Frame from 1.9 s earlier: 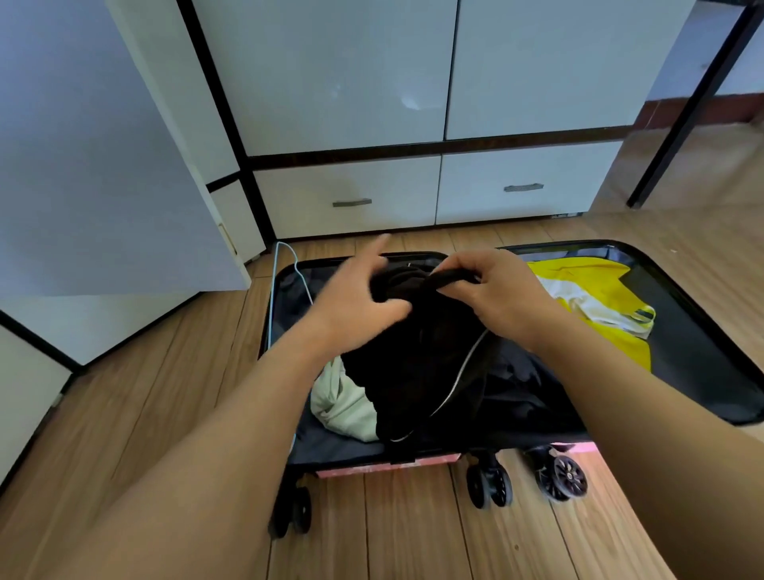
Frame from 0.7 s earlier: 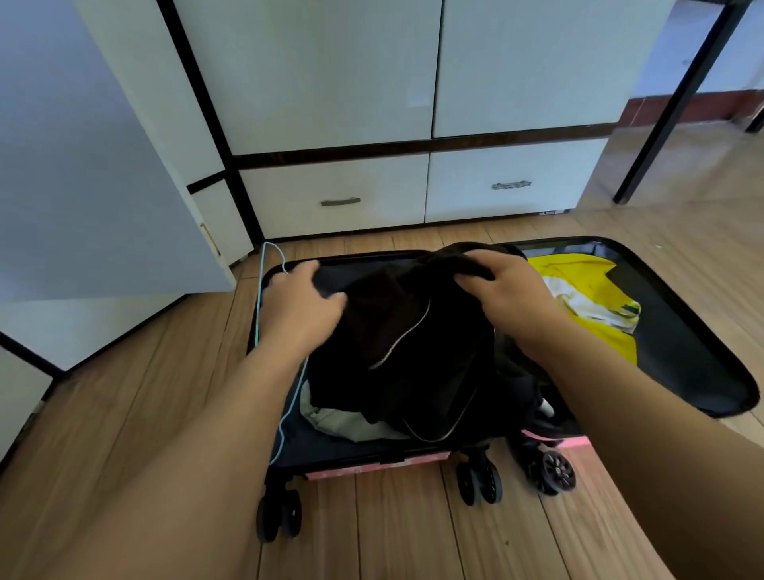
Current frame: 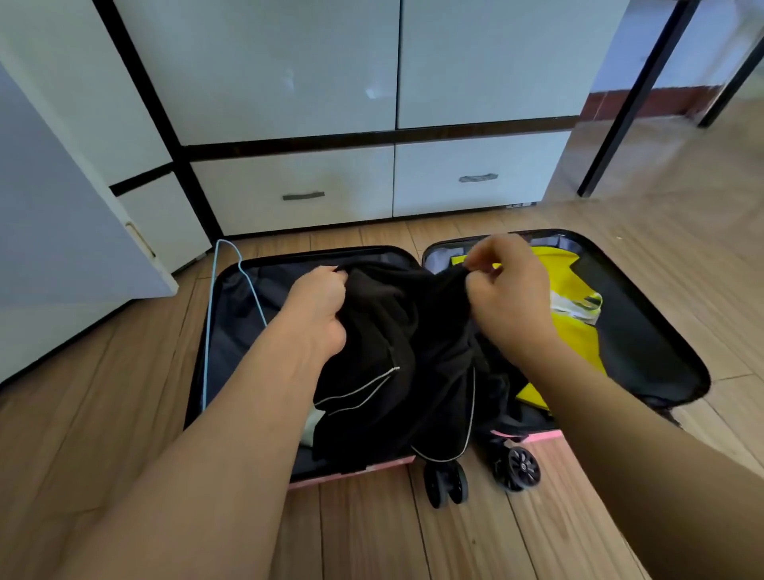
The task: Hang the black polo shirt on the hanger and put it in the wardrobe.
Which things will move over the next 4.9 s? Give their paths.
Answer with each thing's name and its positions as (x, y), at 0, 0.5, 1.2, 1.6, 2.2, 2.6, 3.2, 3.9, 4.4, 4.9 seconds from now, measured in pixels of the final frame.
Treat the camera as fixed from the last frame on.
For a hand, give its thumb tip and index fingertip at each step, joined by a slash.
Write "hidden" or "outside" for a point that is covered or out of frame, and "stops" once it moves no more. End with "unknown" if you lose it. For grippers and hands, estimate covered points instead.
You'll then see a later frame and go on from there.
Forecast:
black polo shirt: (406, 353) (412, 364) (505, 320) (515, 324) (510, 343) (475, 312) (473, 313) (456, 307) (530, 291) (506, 319)
left hand: (351, 278)/(366, 267) (417, 280)/(380, 243) (459, 237)/(451, 239) (561, 186)/(568, 201) (485, 332)/(479, 307) (462, 225)/(480, 228) (496, 256)/(471, 240) (440, 205)/(456, 215) (426, 334)/(414, 311) (507, 236)/(499, 205)
right hand: (480, 279)/(463, 262) (443, 300)/(441, 287) (702, 264)/(714, 274) (541, 354)/(554, 327) (574, 290)/(595, 273) (489, 325)/(497, 299) (526, 223)/(499, 249) (462, 278)/(478, 266) (689, 168)/(639, 185) (524, 284)/(514, 274)

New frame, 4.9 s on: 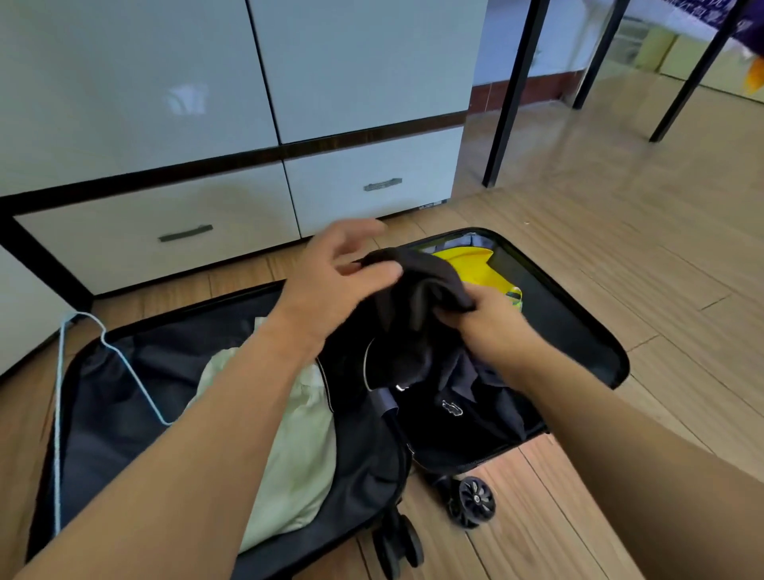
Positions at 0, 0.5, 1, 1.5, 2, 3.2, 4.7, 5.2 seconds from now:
black polo shirt: (424, 353) (444, 330) (352, 335) (359, 368) (312, 388) (354, 376) (371, 370) (366, 385)
light blue wire hanger: (113, 419) (113, 419) (113, 419) (113, 419) (113, 419) (240, 176) (330, 292) (289, 327)
left hand: (400, 267)/(386, 231) (384, 264)/(399, 257) (270, 229)/(287, 234) (330, 329)/(333, 285) (185, 333)/(221, 311) (193, 197)/(218, 180) (228, 309)/(250, 310) (239, 326)/(246, 309)
right hand: (435, 310)/(423, 300) (508, 251)/(532, 261) (365, 359)/(368, 279) (335, 290)/(326, 291) (272, 347)/(295, 326) (392, 266)/(388, 296) (494, 206)/(435, 251) (411, 315)/(391, 304)

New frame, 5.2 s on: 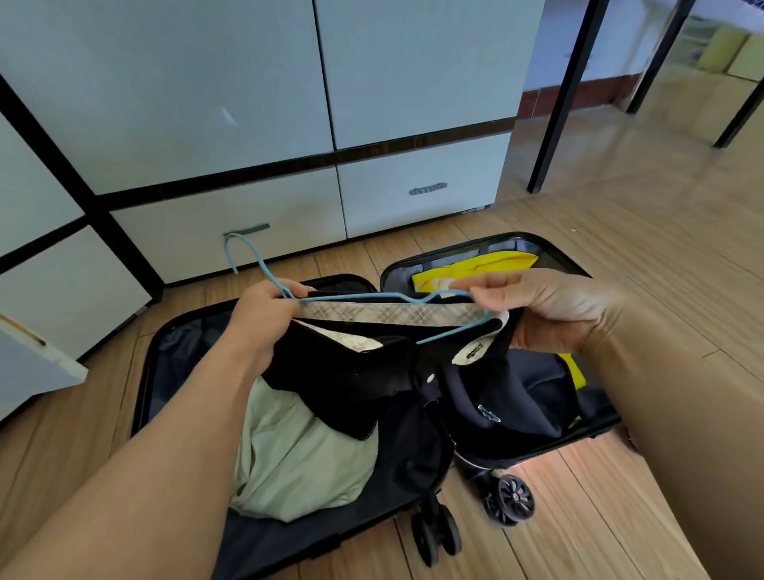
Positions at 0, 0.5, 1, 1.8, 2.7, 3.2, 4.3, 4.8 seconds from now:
black polo shirt: (418, 371) (430, 388) (450, 364) hidden hidden hidden hidden hidden
light blue wire hanger: (358, 309) (389, 334) (413, 241) hidden hidden hidden hidden hidden
left hand: (300, 312)/(308, 297) (376, 277)/(391, 281) (390, 156)/(406, 170) unknown
right hand: (468, 304)/(448, 294) (451, 315)/(445, 293) (464, 264)/(466, 215) unknown

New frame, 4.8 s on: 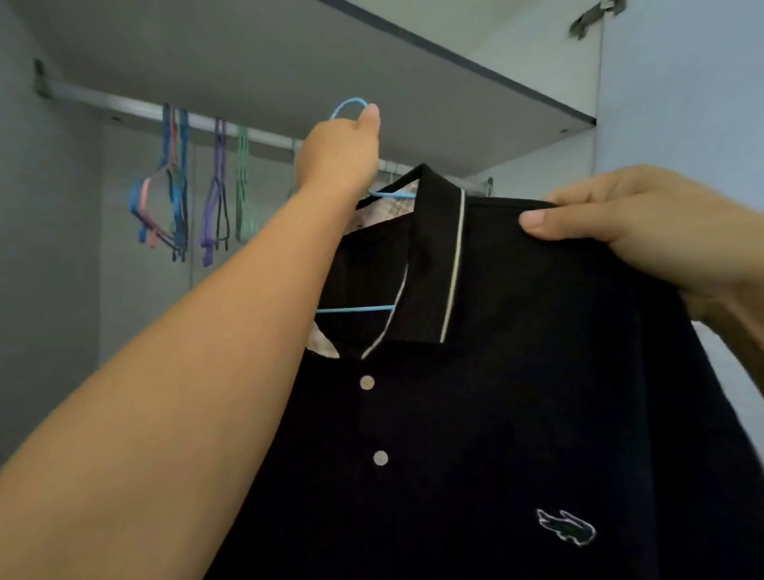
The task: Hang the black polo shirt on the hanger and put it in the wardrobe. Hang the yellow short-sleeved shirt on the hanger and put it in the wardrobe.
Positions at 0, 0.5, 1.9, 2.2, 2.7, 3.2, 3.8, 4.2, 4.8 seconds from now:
black polo shirt: (489, 407) (307, 363) (273, 318) (288, 380) (288, 380) (288, 380) hidden hidden hidden
light blue wire hanger: (364, 239) (274, 186) (242, 159) (242, 159) (242, 159) hidden hidden hidden hidden
pale green wire hanger: hidden (229, 174) (202, 201) (218, 180) (262, 197) (622, 409) hidden hidden hidden
left hand: (367, 98)/(382, 141) (246, 195)/(246, 210) (206, 198)/(202, 197) (232, 183)/(226, 179) (301, 189)/(303, 185) (627, 362)/(647, 366) unknown
right hand: (516, 238)/(509, 254) (297, 207)/(298, 213) (256, 207)/(252, 211) (241, 203)/(258, 188) (290, 183)/(289, 209) outside unknown

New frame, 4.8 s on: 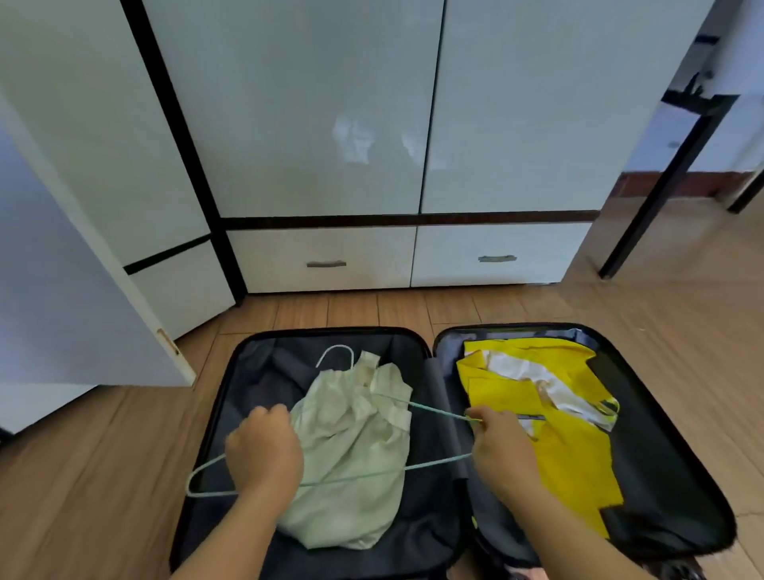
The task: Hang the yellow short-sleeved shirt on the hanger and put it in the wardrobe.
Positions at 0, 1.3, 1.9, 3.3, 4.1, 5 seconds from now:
pale green wire hanger: (352, 437) (491, 544) stops
yellow short-sleeved shirt: (543, 413) (555, 444) (521, 450) (593, 378) (528, 476) (534, 503)
left hand: (268, 424)/(281, 428) (443, 393)/(428, 375) (489, 350)/(509, 341) (560, 380)/(512, 287) (503, 363)/(511, 373) (522, 452)/(514, 432)
right hand: (478, 420)/(466, 404) (549, 413)/(560, 398) (498, 441)/(502, 369) (715, 336)/(715, 338) (512, 429)/(542, 340) (554, 419)/(529, 408)

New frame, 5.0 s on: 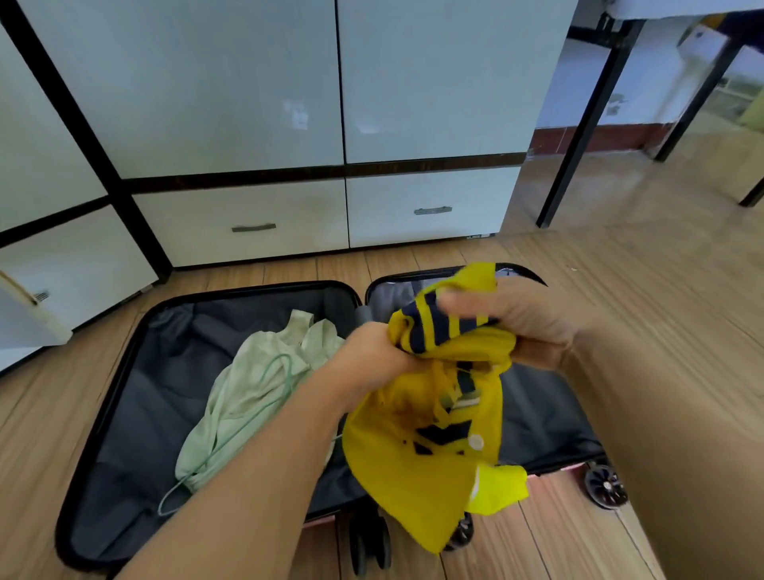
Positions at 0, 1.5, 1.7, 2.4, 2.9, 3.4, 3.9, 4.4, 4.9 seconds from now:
yellow short-sleeved shirt: (436, 407) (438, 362) (439, 360) (453, 351) (433, 312) (568, 316) (470, 359) (473, 348) (462, 355)
left hand: (430, 365)/(426, 349) (404, 275)/(438, 283) (399, 318)/(370, 313) (399, 322)/(407, 317) (392, 285)/(413, 275) (501, 345)/(457, 288) (348, 282)/(362, 285) (443, 263)/(461, 250) (394, 295)/(400, 276)
right hand: (433, 303)/(420, 306) (452, 371)/(445, 357) (481, 313)/(465, 309) (469, 329)/(469, 316) (518, 296)/(485, 299) (600, 197)/(566, 199) (552, 294)/(529, 310) (451, 345)/(450, 330) (497, 296)/(483, 299)

